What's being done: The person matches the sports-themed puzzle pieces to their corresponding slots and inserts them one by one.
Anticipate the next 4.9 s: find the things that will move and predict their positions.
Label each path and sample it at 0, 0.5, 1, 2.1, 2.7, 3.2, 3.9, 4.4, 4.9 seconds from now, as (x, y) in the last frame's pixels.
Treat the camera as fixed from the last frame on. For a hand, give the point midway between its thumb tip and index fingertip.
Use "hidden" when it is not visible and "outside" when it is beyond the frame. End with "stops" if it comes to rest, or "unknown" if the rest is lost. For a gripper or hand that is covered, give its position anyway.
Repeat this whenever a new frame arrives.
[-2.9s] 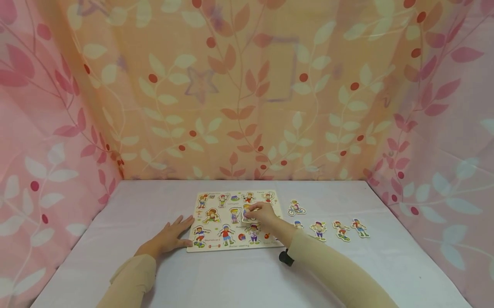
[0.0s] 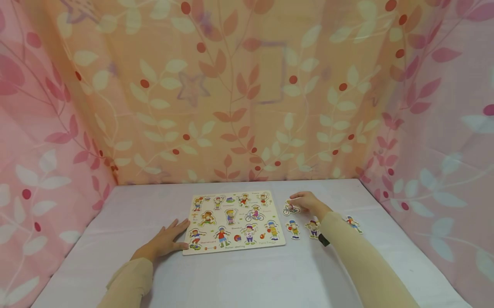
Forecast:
cyclist puzzle piece: (291, 208) (291, 208) (291, 207) (281, 208) (272, 209) (258, 212) stops
right hand: (289, 202) (290, 208) (289, 211) (281, 210) (268, 211) (258, 214) (252, 217) (253, 218) (264, 208)

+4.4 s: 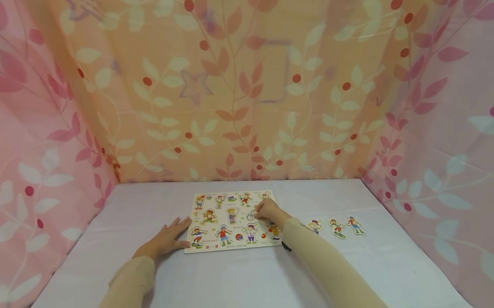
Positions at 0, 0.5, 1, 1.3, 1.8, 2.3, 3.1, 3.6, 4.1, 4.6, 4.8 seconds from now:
skateboarder puzzle piece: (337, 228) (337, 228) (337, 228) (337, 228) (337, 228) (337, 228) (337, 228) (337, 227) (332, 220) (314, 218) (303, 218)
right hand: (254, 217) (265, 207) (289, 201) (304, 200) (325, 207) (335, 219) (336, 228) (337, 227) (332, 221) (313, 217) (303, 217)

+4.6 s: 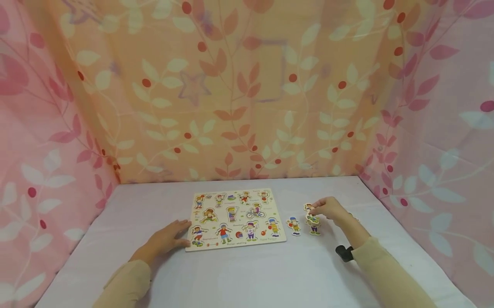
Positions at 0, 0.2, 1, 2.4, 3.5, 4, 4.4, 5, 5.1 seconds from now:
skateboarder puzzle piece: (312, 215) (302, 214) (274, 217) (235, 222) (202, 233) (198, 235) stops
right hand: (311, 214) (302, 214) (272, 215) (232, 220) (202, 232) (196, 235) (201, 226) (236, 208) (240, 206)

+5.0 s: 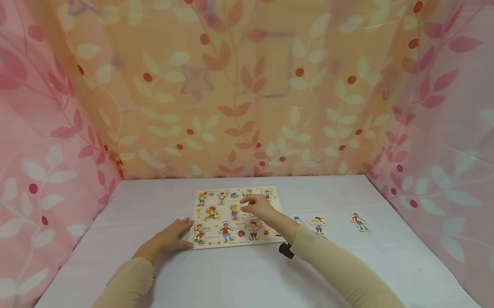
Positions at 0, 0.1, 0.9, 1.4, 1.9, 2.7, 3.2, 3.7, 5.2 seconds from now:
roller skater puzzle piece: (359, 222) (359, 222) (359, 222) (359, 222) (359, 222) (359, 222) (360, 222) (360, 222) (328, 215)
right hand: (239, 207) (243, 205) (285, 193) (309, 197) (331, 201) (357, 215) (359, 220) (358, 223) (325, 215)

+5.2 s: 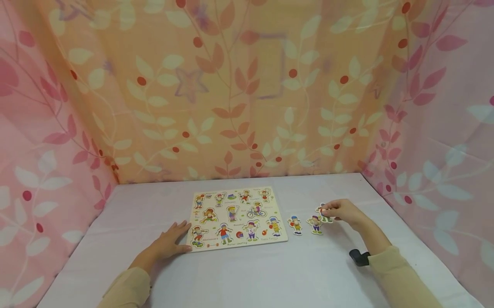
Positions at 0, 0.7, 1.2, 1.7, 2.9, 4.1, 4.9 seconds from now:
roller skater puzzle piece: (325, 213) (299, 215) (285, 216) (271, 219) (237, 229) (224, 233) (224, 233)
right hand: (322, 214) (294, 215) (281, 216) (267, 219) (232, 230) (230, 224) (283, 204)

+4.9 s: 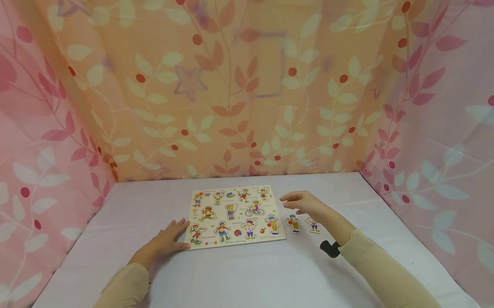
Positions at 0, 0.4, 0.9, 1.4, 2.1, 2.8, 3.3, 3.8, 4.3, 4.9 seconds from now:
purple-capped child puzzle piece: (314, 224) (314, 224) (314, 224) (313, 223) (312, 220) (291, 216) (273, 220) (260, 224) (250, 229) (249, 229)
right hand: (281, 203) (304, 207) (313, 220) (312, 224) (312, 222) (291, 217) (271, 221) (257, 224) (247, 230) (250, 228)

